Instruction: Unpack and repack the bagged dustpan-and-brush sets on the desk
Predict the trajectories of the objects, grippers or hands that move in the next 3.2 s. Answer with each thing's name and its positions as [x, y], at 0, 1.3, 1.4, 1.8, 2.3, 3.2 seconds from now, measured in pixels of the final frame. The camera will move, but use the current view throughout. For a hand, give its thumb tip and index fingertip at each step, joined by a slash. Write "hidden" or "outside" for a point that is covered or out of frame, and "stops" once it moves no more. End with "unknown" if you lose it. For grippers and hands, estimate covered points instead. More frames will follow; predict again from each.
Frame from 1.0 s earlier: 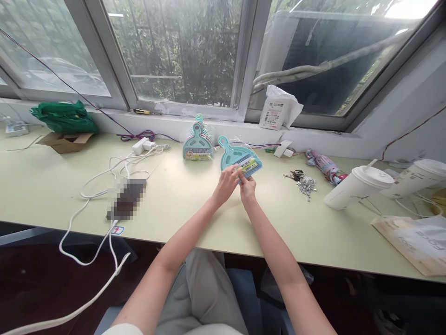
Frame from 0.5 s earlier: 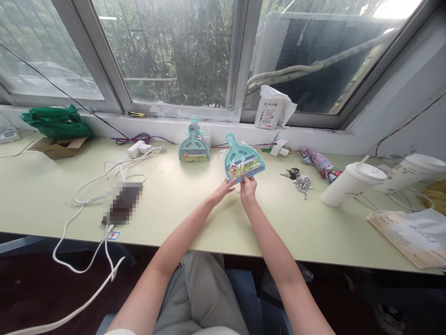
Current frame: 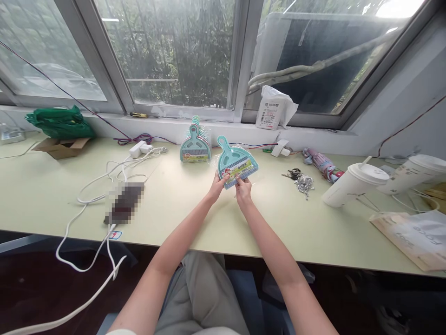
bagged teal dustpan-and-brush set: [236, 164] [227, 166] [227, 166] [228, 167] [218, 166] [226, 171]
left hand: [231, 175]/[226, 167] [222, 173]/[217, 166] [221, 174]/[216, 166] [223, 175]/[219, 166] [214, 174]/[210, 166] [218, 178]/[219, 173]
right hand: [237, 174]/[239, 171] [234, 175]/[235, 174] [236, 175]/[237, 173] [237, 174]/[239, 172] [248, 175]/[248, 168] [243, 176]/[247, 166]

